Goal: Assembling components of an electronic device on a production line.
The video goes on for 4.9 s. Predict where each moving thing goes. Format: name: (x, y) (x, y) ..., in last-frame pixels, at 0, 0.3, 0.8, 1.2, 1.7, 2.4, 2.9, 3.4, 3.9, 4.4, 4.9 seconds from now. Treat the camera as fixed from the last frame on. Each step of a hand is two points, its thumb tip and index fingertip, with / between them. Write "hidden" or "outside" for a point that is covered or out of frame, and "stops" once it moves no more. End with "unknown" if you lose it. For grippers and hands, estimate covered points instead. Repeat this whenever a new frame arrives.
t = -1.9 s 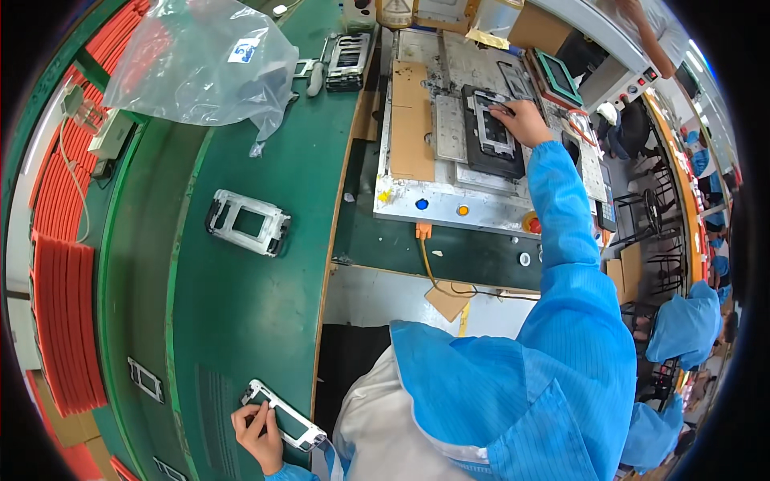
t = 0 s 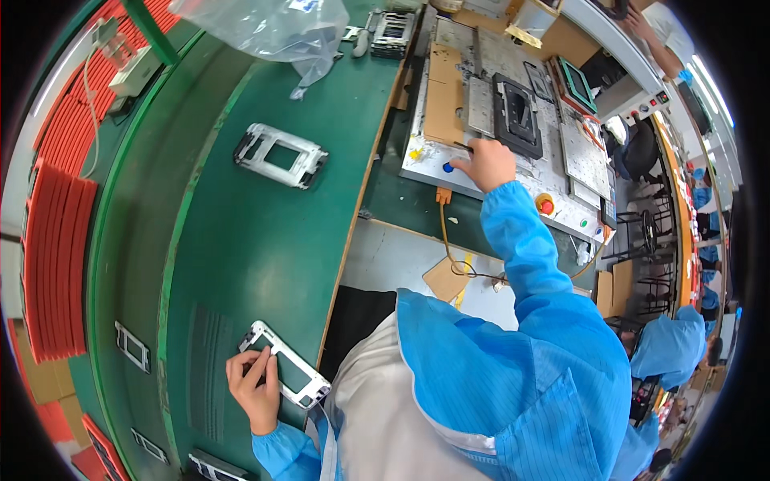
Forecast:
black tweezers: (463, 147) (449, 151) (257, 277) (213, 307) (224, 316) (225, 316) (223, 318) (267, 323) stops
left hand: (271, 361)/(266, 351) (271, 371)/(264, 359) (257, 382)/(244, 372) (245, 368)/(214, 348) (248, 363)/(222, 342) (247, 364)/(222, 343) (248, 365)/(221, 344) (266, 381)/(244, 365) (266, 381)/(244, 366) (266, 381)/(244, 366) (265, 381)/(248, 359)
right hand: (452, 165)/(469, 157) (442, 162)/(455, 156) (234, 291)/(250, 295) (202, 319)/(200, 317) (218, 330)/(216, 328) (217, 331)/(214, 328) (216, 331)/(208, 327) (256, 334)/(251, 331) (254, 338)/(249, 334) unknown

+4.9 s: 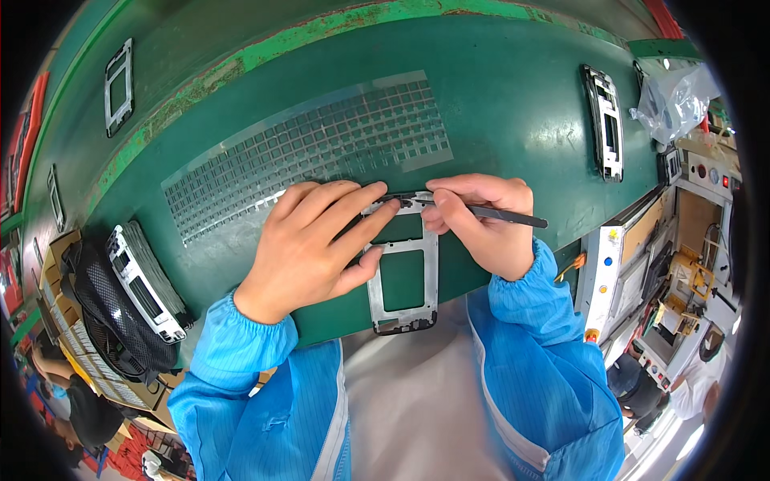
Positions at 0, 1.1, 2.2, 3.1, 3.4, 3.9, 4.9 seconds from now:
black tweezers: (484, 212) hidden hidden hidden hidden (421, 266) hidden
silver phone mid-frame: hidden hidden (637, 276) (665, 253) outside outside outside
silver phone mid-frame: (403, 261) (400, 273) (400, 273) (400, 273) (400, 273) (401, 266) (632, 277)
silver phone mid-frame: (144, 284) (144, 284) (144, 284) (144, 284) (148, 285) (135, 289) (385, 257)
left hand: (365, 248)/(390, 210) (341, 235)/(365, 191) (319, 228)/(325, 186) (136, 303)/(125, 286) (140, 286)/(131, 273) (126, 282)/(117, 273) (366, 235)/(381, 228)
right hand: (435, 201)/(430, 188) (660, 286)/(649, 286) (641, 292)/(642, 290) (680, 251)/(688, 235) outside (417, 264)/(402, 239) (642, 282)/(643, 278)

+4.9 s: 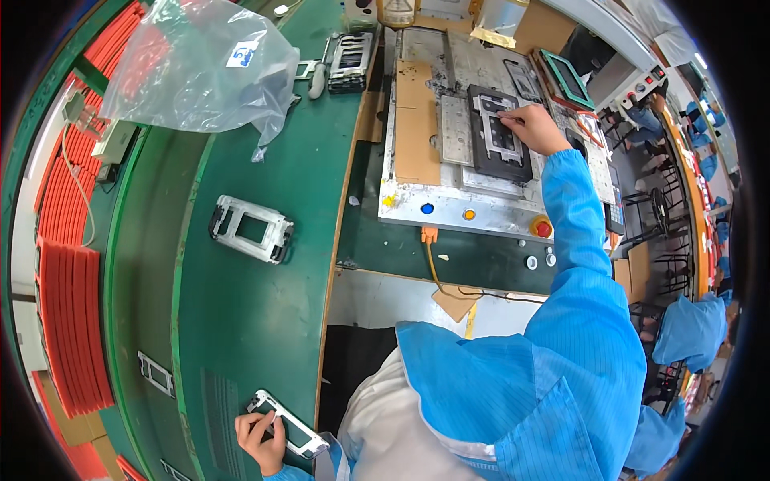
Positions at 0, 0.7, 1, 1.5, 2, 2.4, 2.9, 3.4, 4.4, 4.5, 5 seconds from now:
black tweezers: hidden hidden hidden (436, 182) (270, 336) (210, 378) (226, 377) (227, 379) (226, 378) (226, 378) (243, 368)
black fixture cover plate: (577, 147) (574, 143) (496, 123) (498, 129) stops
left hand: (277, 420)/(273, 415) (274, 420)/(270, 415) (276, 417)/(271, 412) (279, 417)/(273, 412) (273, 445)/(264, 440) (258, 430)/(234, 420) (260, 422)/(233, 406) stops
right hand: (501, 123)/(501, 116) (564, 135)/(575, 147) (495, 119)/(511, 129) (430, 202)/(449, 191) (252, 344)/(269, 340) (207, 387)/(207, 384) (226, 387)/(226, 384) (227, 389)/(226, 386) (226, 389)/(223, 386) (225, 388)/(221, 386) (236, 374)/(234, 372)

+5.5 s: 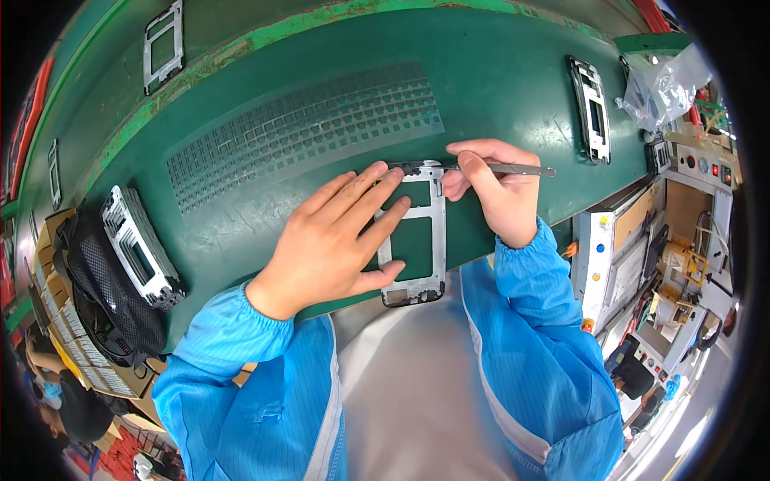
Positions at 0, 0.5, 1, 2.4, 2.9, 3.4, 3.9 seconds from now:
black fixture cover plate: (646, 279) (646, 279) (646, 279) (646, 279) (631, 263) (616, 334) hidden
silver phone mid-frame: hidden hidden hidden hidden hidden (622, 263) (640, 266)
silver phone mid-frame: (141, 247) (141, 247) (141, 247) (141, 247) (141, 247) (141, 247) (140, 230)
left hand: (391, 258)/(405, 205) (389, 260)/(403, 208) (389, 261)/(403, 207) (364, 247)/(383, 182) (339, 226)/(357, 171) (110, 236)/(100, 212) (125, 273)/(113, 249)
right hand: (461, 156)/(447, 149) (455, 155)/(443, 150) (453, 156)/(440, 151) (651, 273)/(645, 275) (637, 261)/(634, 270) (626, 319)/(628, 322) (630, 265)/(632, 265)

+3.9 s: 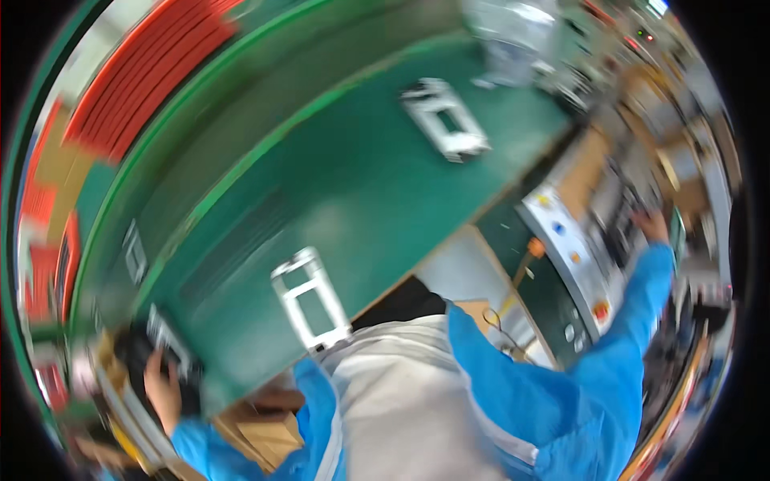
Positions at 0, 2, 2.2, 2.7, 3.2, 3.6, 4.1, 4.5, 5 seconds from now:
black tweezers: hidden (629, 214) hidden hidden hidden (564, 224) (500, 199) (308, 200) (288, 217)
black fixture cover plate: hidden (648, 283) (648, 283) (639, 293) (618, 217) (618, 216) (618, 216) hidden hidden
silver phone mid-frame: (632, 207) (197, 158) stops
silver phone mid-frame: (312, 301) (610, 219) (608, 220) (606, 219) hidden hidden hidden hidden hidden
silver phone mid-frame: (172, 344) (322, 308) stops
left hand: (166, 373)/(155, 357) (309, 297)/(313, 287) (303, 300)/(307, 288) (298, 295)/(302, 285) (304, 294)/(307, 282) (309, 297)/(312, 285) (307, 311)/(308, 298) (281, 290)/(271, 268) (278, 289)/(260, 254)
right hand: (622, 214)/(625, 211) (622, 215)/(622, 213) (611, 219)/(618, 214) (643, 284)/(645, 297) (619, 209)/(622, 221) (551, 231)/(566, 234) (491, 178)/(476, 191) (288, 202)/(290, 208) (271, 228)/(272, 227)

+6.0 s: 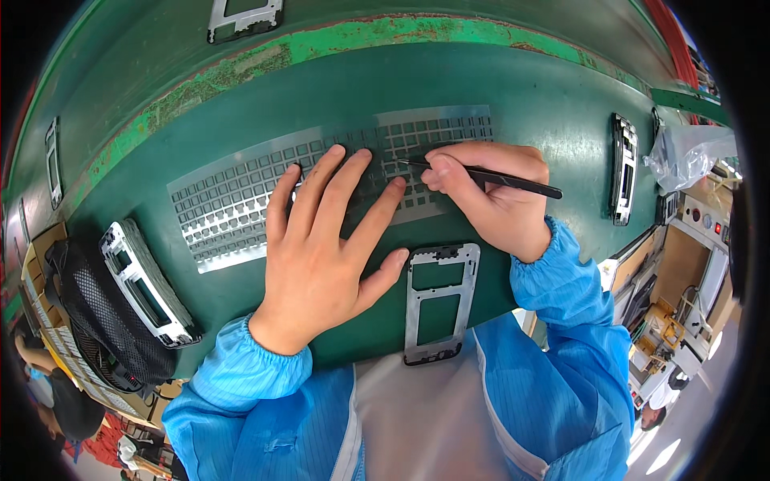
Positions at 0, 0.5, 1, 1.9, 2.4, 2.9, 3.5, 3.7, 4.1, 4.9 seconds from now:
black tweezers: (484, 174) (518, 200) (524, 252) (524, 243) (522, 244) (523, 244) (607, 312) (613, 312) (623, 312) (633, 312)
black fixture cover plate: (637, 313) (637, 313) (637, 313) (637, 313) (637, 313) (637, 313) (637, 313) (637, 313) (624, 292) hidden
right hand: (437, 167)/(434, 159) (488, 190)/(475, 185) (495, 240)/(485, 242) (490, 237)/(482, 238) (487, 237)/(482, 238) (490, 234)/(484, 238) (622, 301)/(600, 292) (640, 322)/(629, 320) (632, 298)/(627, 304) (623, 308)/(626, 304)

